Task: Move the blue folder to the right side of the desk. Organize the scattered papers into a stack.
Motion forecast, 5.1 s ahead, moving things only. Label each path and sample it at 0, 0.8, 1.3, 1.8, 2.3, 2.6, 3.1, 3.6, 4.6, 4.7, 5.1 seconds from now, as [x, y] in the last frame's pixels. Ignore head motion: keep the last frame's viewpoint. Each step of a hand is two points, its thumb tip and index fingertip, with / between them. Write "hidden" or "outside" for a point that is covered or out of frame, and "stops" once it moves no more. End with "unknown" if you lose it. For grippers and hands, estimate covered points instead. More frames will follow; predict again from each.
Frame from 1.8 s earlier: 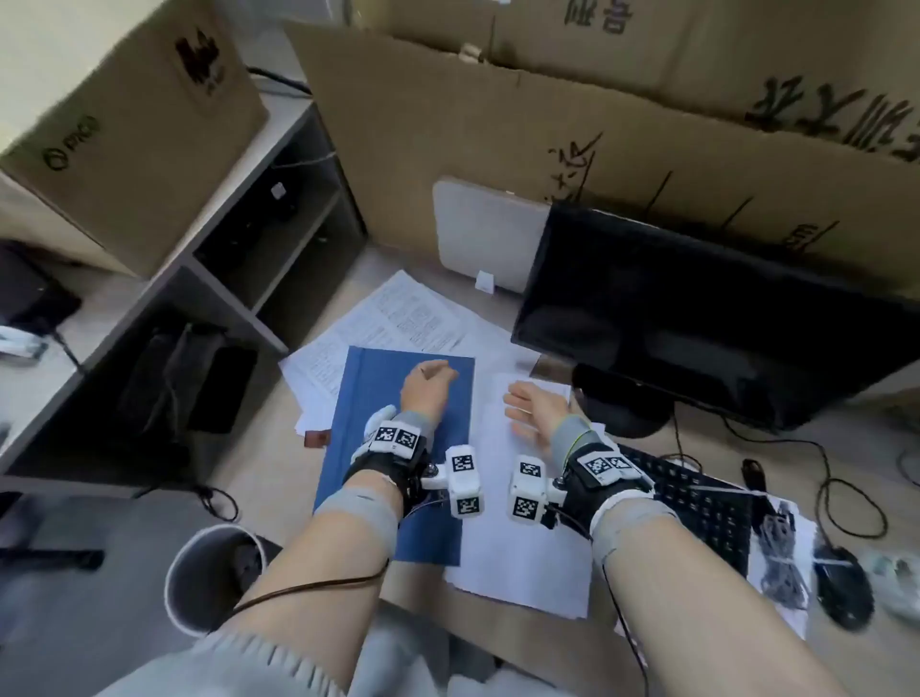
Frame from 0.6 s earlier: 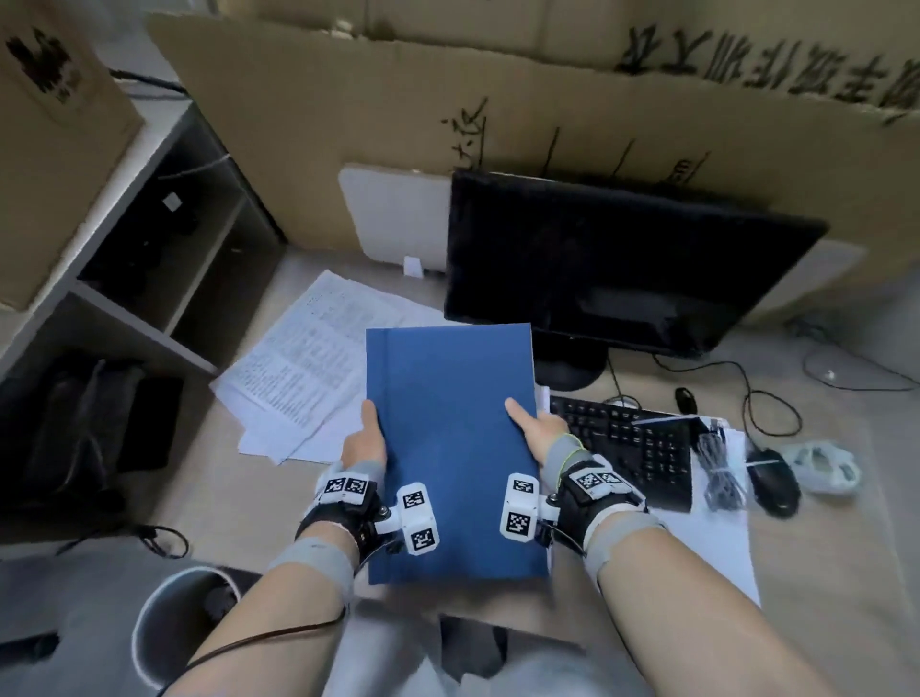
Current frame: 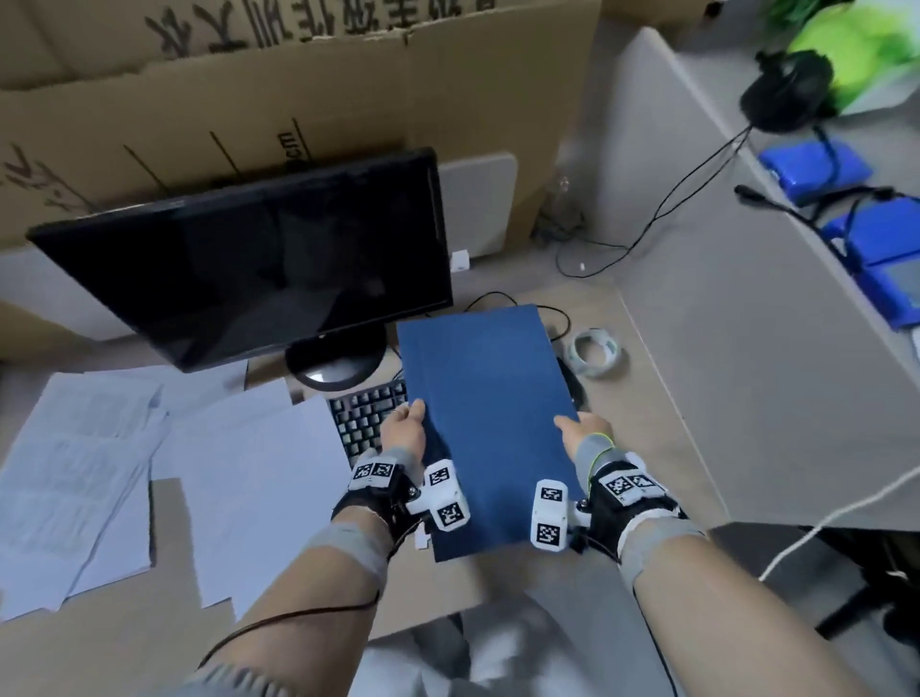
blue folder: [489, 424] [464, 405] stops
stack of white paper sheets: [266, 496] [218, 499] [194, 502] [41, 498] outside outside outside outside outside outside outside
left hand: [421, 409]/[429, 410] [208, 507]/[177, 530] [205, 514]/[204, 510] [49, 519]/[52, 516] [1, 493]/[9, 498] [9, 493]/[6, 489] [1, 509]/[3, 511] [68, 508]/[69, 521] [11, 501]/[12, 496] outside/[1, 479] outside
right hand: [558, 421]/[557, 426] [321, 471]/[350, 477] [290, 499]/[333, 491] [154, 490]/[205, 478] [89, 491]/[106, 498] [88, 477]/[124, 480] [109, 445]/[105, 445] [101, 398]/[115, 370] [81, 429]/[89, 428] [74, 422]/[96, 412] [51, 394]/[48, 374]

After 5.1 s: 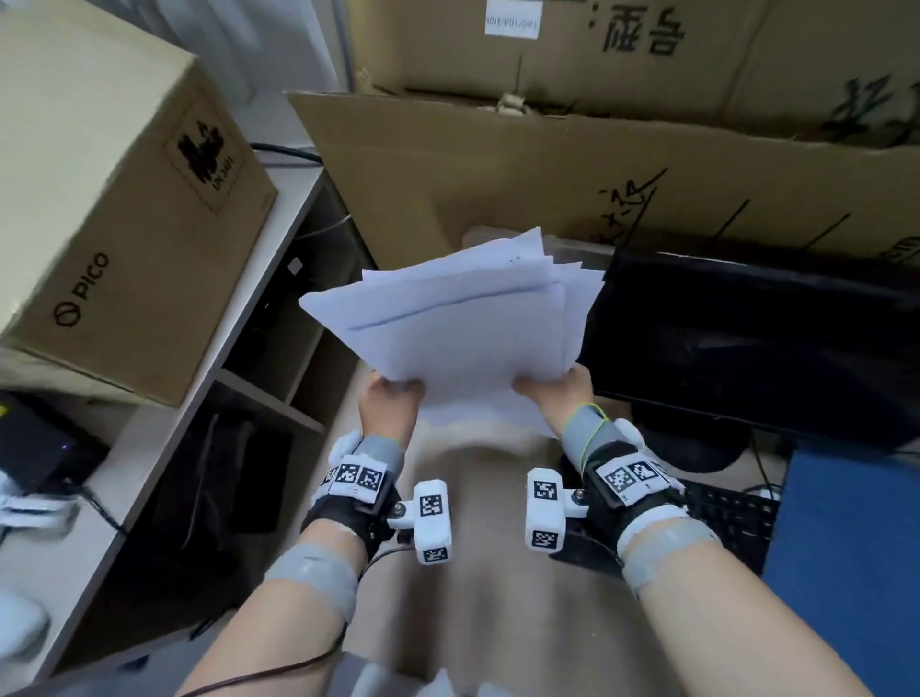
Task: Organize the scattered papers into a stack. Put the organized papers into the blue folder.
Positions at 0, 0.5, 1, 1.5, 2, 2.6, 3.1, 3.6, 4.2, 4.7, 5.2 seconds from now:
blue folder: [851, 553] [851, 553] [851, 553] [851, 553] [851, 553] [851, 553] [851, 553] [851, 553] [851, 553] [851, 553] outside
stack of white paper sheets: [463, 328] [464, 364] [465, 365] [474, 369] [475, 368] [464, 334] [461, 394] [532, 432] [784, 586] [902, 630] [906, 627]
left hand: [417, 388]/[413, 389] [401, 375]/[402, 365] [401, 372]/[407, 363] [405, 390]/[409, 369] [426, 394]/[416, 387] [401, 365]/[400, 363] [410, 410]/[417, 402] [490, 427]/[480, 428] [746, 549]/[711, 542] [855, 578]/[803, 562] [847, 577]/[825, 583]
right hand: [519, 384]/[522, 364] [518, 373]/[517, 362] [514, 365]/[513, 354] [515, 378]/[523, 370] [509, 397]/[512, 396] [494, 360]/[504, 356] [499, 408]/[500, 396] [577, 436]/[580, 435] [862, 623]/[854, 619] outside outside

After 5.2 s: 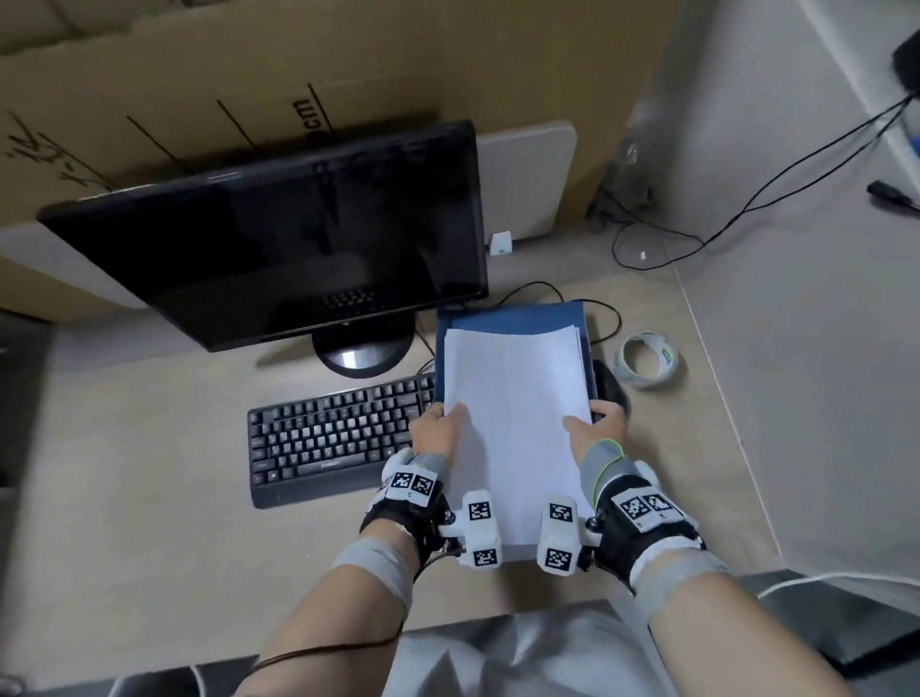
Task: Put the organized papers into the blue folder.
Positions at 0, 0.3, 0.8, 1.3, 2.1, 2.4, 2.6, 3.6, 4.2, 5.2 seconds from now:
blue folder: [515, 417] [432, 447] [300, 454] [303, 453] [305, 469] stops
stack of white paper sheets: [517, 431] [407, 474] [256, 485] [271, 483] [309, 499] [309, 499] [309, 499] [309, 499] [309, 499] hidden
stack of white papers with printed text: [547, 465] [547, 465] [547, 465] [547, 465] [514, 487] [508, 487] [506, 488] [633, 366] [320, 378] [302, 448]
left hand: [462, 413]/[462, 424] [364, 452]/[361, 465] [226, 484]/[195, 441] [252, 473]/[211, 441] [460, 496]/[437, 498] [458, 519]/[448, 518] [450, 508]/[442, 504] [564, 423]/[565, 409] [276, 468]/[260, 457] [236, 489]/[244, 483]
right hand: [563, 422]/[583, 408] [484, 454]/[512, 427] [345, 458]/[372, 429] [365, 459]/[389, 432] [552, 489]/[599, 495] [549, 490]/[582, 495] [541, 486]/[572, 488] [679, 445]/[698, 438] [400, 421]/[401, 407] [321, 433]/[357, 426]

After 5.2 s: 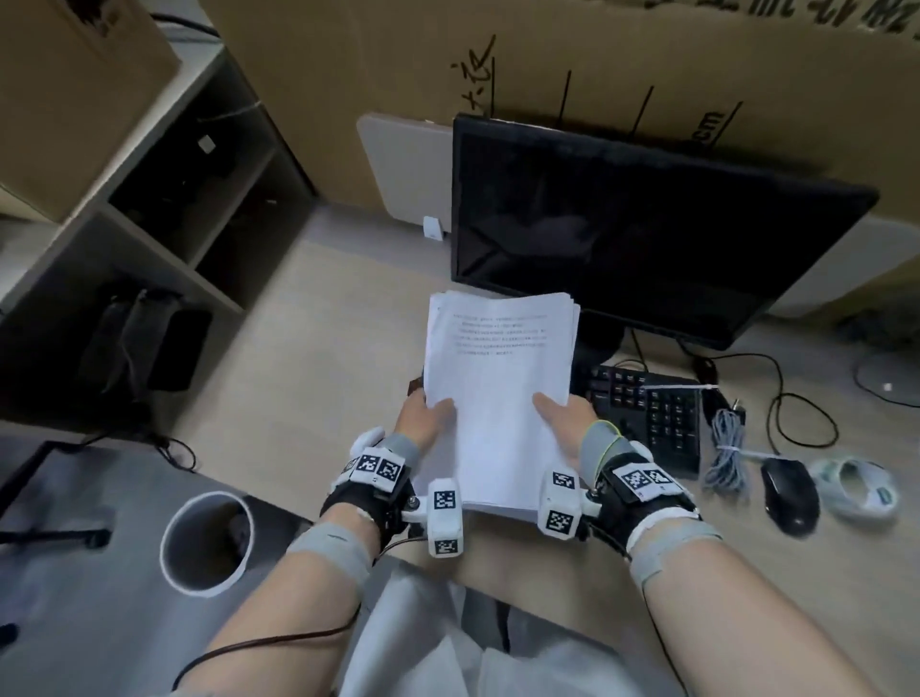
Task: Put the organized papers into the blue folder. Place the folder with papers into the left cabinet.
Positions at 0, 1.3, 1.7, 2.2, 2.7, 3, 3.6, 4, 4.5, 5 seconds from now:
blue folder: [496, 414] [496, 414] [496, 414] [496, 414] [496, 414] [496, 414] [495, 397] [493, 408] [463, 408] [389, 362]
stack of white paper sheets: hidden [478, 428] [484, 338] [493, 327] [501, 316] [493, 417] [496, 400] [497, 404] [465, 400] [400, 362]
stack of white papers with printed text: [497, 395] [477, 407] hidden hidden hidden hidden hidden hidden hidden hidden
left hand: [450, 400]/[448, 399] [441, 418]/[408, 404] [427, 362]/[435, 345] unknown
right hand: [533, 392]/[544, 402] [504, 415]/[545, 414] [543, 360]/[544, 348] unknown

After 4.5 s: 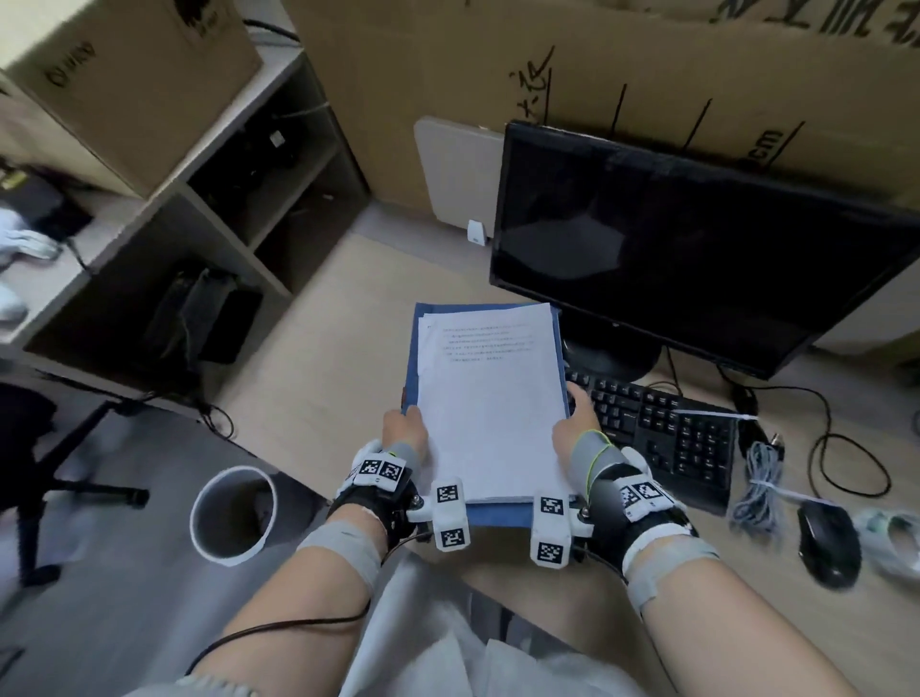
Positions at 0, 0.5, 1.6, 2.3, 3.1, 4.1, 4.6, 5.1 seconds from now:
blue folder: [487, 410] [389, 328] [349, 223] [355, 231] [356, 238] [365, 270] [343, 264] [364, 281]
stack of white paper sheets: [490, 402] [439, 367] [401, 300] [398, 297] [392, 291] [391, 300] [364, 285] [374, 295]
left hand: [410, 413]/[403, 421] [349, 359]/[355, 366] [333, 265]/[324, 260] [344, 267]/[333, 267] [333, 273]/[323, 281] [323, 287]/[318, 303] [309, 283]/[311, 325] [320, 290]/[331, 340]
right hand: [564, 424]/[568, 386] [488, 375]/[492, 351] [410, 286]/[439, 291] [413, 281]/[412, 278] [411, 286]/[409, 294] [405, 288]/[416, 299] [384, 228]/[416, 235] [398, 274]/[450, 292]

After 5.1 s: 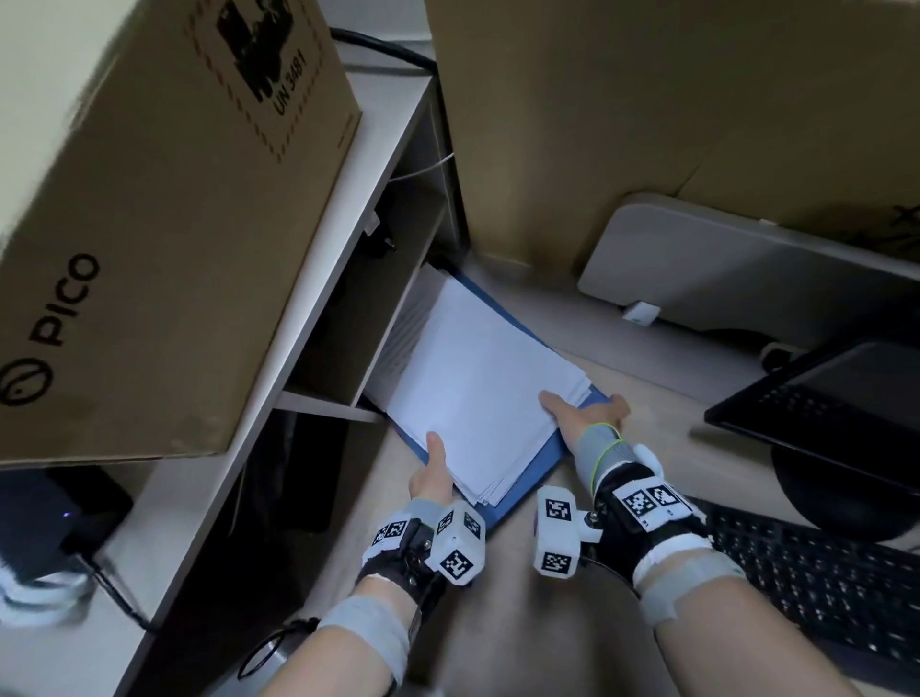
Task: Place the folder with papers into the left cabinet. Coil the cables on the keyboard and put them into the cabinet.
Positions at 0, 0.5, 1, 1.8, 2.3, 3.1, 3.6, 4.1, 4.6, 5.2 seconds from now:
blue folder: [486, 391] [463, 364] [439, 345] [438, 343] [434, 350] stops
stack of white paper sheets: [477, 382] [455, 354] [436, 345] stops
left hand: [439, 427]/[445, 471] [433, 409]/[433, 422] [421, 395]/[431, 414] [421, 435]/[404, 428] [451, 407]/[448, 410] [862, 636]/[888, 655] outside outside outside outside
right hand: [550, 396]/[616, 409] [497, 355]/[533, 353] [445, 340]/[464, 335] [471, 369]/[464, 344] [494, 381]/[494, 367] outside outside outside outside outside

